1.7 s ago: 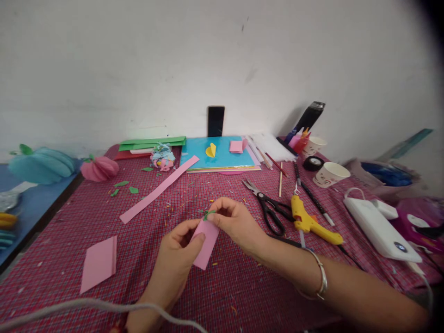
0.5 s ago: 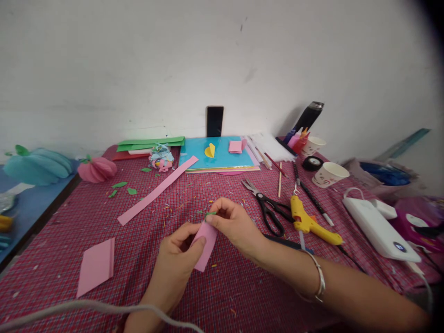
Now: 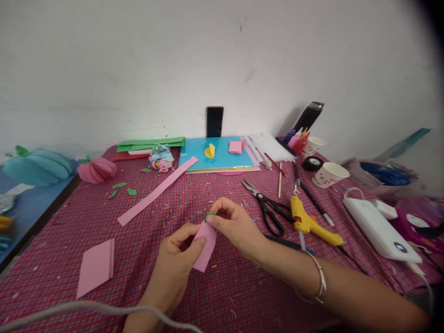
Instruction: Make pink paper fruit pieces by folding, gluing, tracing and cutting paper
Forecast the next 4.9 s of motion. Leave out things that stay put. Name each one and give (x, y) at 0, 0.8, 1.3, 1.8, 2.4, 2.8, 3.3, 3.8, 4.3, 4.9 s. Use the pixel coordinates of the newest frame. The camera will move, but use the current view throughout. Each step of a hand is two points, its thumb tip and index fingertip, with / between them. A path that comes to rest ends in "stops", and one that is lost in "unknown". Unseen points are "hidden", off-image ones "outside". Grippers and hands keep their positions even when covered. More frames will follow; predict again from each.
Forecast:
pink folded paper stack with green leaf: (205, 244) (206, 237) (202, 233) (209, 237) (214, 236) (219, 232) (213, 230) (208, 228) (227, 260) (227, 243)
left hand: (209, 237)/(212, 229) (206, 234)/(209, 226) (201, 234)/(199, 229) (212, 242)/(207, 233) (193, 225)/(213, 214) (204, 232)/(209, 218) (206, 230)/(204, 219) (202, 226)/(194, 219) (211, 237)/(206, 237) (223, 258)/(218, 262)
right hand: (206, 219)/(214, 216) (214, 227)/(215, 221) (215, 235)/(218, 235) (214, 233)/(221, 233) (220, 232)/(227, 229) (225, 224)/(233, 224) (229, 223)/(236, 221) (224, 225)/(231, 223) (222, 236)/(219, 219) (216, 213)/(218, 218)

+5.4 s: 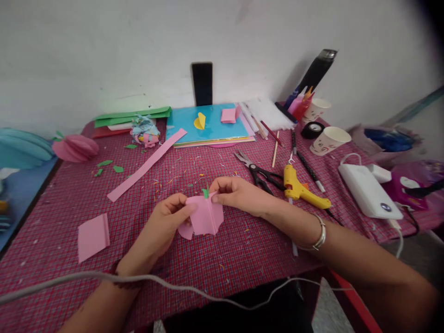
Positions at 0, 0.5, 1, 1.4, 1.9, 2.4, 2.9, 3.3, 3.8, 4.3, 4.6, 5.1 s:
pink folded paper stack with green leaf: (205, 215) (212, 188) (211, 182) (213, 189) (213, 197) (218, 211) (218, 217) (223, 220) (220, 222) (222, 209) (223, 196) (187, 171)
folded pink paper rectangle: hidden hidden hidden hidden hidden (209, 243) (209, 243) (209, 243) (209, 243) (209, 243) (209, 243) (206, 212)
left hand: (196, 204)/(192, 211) (201, 185)/(195, 168) (206, 202)/(197, 180) (206, 197)/(206, 202) (210, 200)/(206, 204) (199, 193)/(206, 187) (202, 194)/(203, 194) (207, 197)/(205, 200) (202, 197)/(201, 193) (195, 191)/(197, 188) (220, 206)/(214, 213) (190, 183)/(184, 188)
right hand: (211, 202)/(214, 199) (222, 180)/(227, 180) (228, 186)/(228, 186) (224, 188)/(223, 184) (217, 179)/(219, 179) (213, 197)/(216, 200) (212, 203)/(214, 204) (211, 206)/(215, 206) (207, 207)/(213, 208) (211, 191)/(216, 194) (217, 177)/(222, 182) (210, 207)/(216, 209)

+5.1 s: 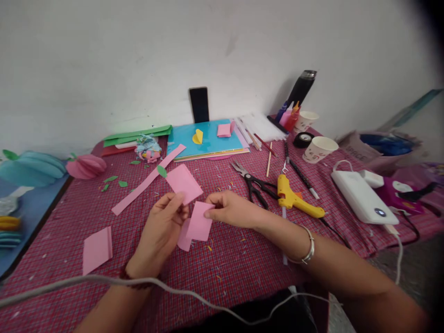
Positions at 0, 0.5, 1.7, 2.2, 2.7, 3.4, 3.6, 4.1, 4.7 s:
pink folded paper stack with green leaf: (184, 183) (172, 183) (202, 205) (203, 201) (205, 198) (203, 198) (195, 196) (191, 199) (189, 194)
folded pink paper rectangle: (201, 221) (210, 219) (212, 227) stops
left hand: (187, 194)/(181, 199) (168, 190)/(168, 194) (197, 202)/(196, 204) (194, 202)/(195, 195) (198, 207)/(189, 188) (200, 204)/(197, 190) (191, 197)/(191, 198) (192, 204)/(185, 203) (190, 200)/(185, 201)
right hand: (206, 216)/(211, 218) (210, 208)/(206, 210) (205, 205)/(217, 208) (211, 201)/(218, 203) (212, 200)/(219, 202) (213, 200)/(221, 203) (211, 199)/(218, 200) (212, 198)/(215, 196) (216, 193)/(218, 187)

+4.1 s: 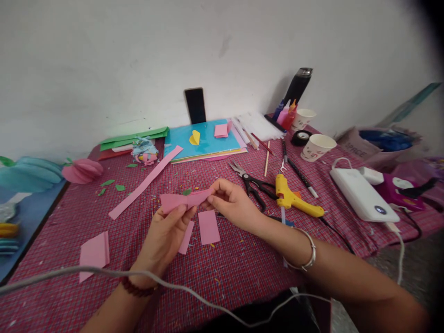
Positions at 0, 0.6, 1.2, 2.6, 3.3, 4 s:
pink folded paper stack with green leaf: (186, 201) (185, 196) (191, 204) (172, 198) (175, 204) (172, 200)
folded pink paper rectangle: hidden hidden hidden (214, 195) (213, 214) (213, 216)
left hand: (187, 206)/(180, 205) (186, 202)/(180, 203) (199, 208)/(197, 199) (179, 198)/(172, 201) (177, 201)/(169, 193) (168, 195)/(165, 191)
right hand: (208, 199)/(211, 197) (212, 194)/(213, 188) (201, 208)/(199, 200) (217, 193)/(216, 191) (216, 209)/(210, 209) (211, 206)/(208, 207)

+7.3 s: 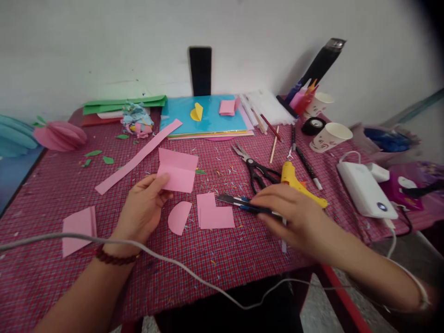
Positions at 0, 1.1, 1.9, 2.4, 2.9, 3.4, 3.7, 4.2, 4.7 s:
pink folded paper stack with green leaf: (177, 170) (183, 177) (191, 180) (195, 182) (191, 185) (187, 184) (195, 182) (205, 182) (207, 183)
folded pink paper rectangle: (218, 217) (212, 205) (198, 194) (196, 195) (188, 196) (185, 195) (195, 195) hidden hidden
yellow hot glue gun: (297, 185) (297, 185) (297, 185) (297, 185) (297, 185) (294, 185) (320, 177) (259, 196) (247, 196)
left hand: (171, 175)/(168, 178) (181, 183)/(174, 185) (170, 192)/(185, 194) (174, 191)/(185, 204) (179, 193)/(181, 195) (182, 188)/(183, 192) (190, 196)/(193, 199) (197, 205)/(206, 203) (199, 207)/(206, 207)
right hand: (261, 215)/(251, 207) (222, 195)/(225, 199) (216, 190)/(215, 199) (215, 197)/(211, 203) (229, 199)/(217, 189) (299, 198)/(295, 178) (316, 191)/(314, 180) (264, 212)/(245, 211) (248, 213)/(241, 211)

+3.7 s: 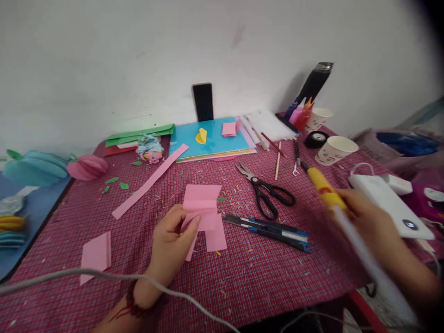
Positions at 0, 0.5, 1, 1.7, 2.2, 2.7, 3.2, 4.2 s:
pink folded paper stack with green leaf: (201, 205) (210, 205) (212, 206) (210, 202) (211, 206) (211, 203) (200, 202) (208, 204)
yellow hot glue gun: (328, 194) (262, 221) (251, 220) (252, 220) (250, 220) (249, 220) (255, 218) (251, 222)
left hand: (197, 219)/(200, 223) (204, 229)/(212, 227) (205, 231)/(212, 231) (201, 230)/(206, 229) (203, 230)/(210, 230) (202, 231)/(209, 230) (192, 227)/(198, 226) (200, 228)/(206, 227)
right hand: (327, 210)/(323, 198) (267, 238)/(250, 236) (253, 239)/(247, 236) (253, 236)/(249, 233) (251, 240)/(249, 236) (249, 237)/(249, 235) (256, 234)/(253, 233) (250, 241)/(251, 236)

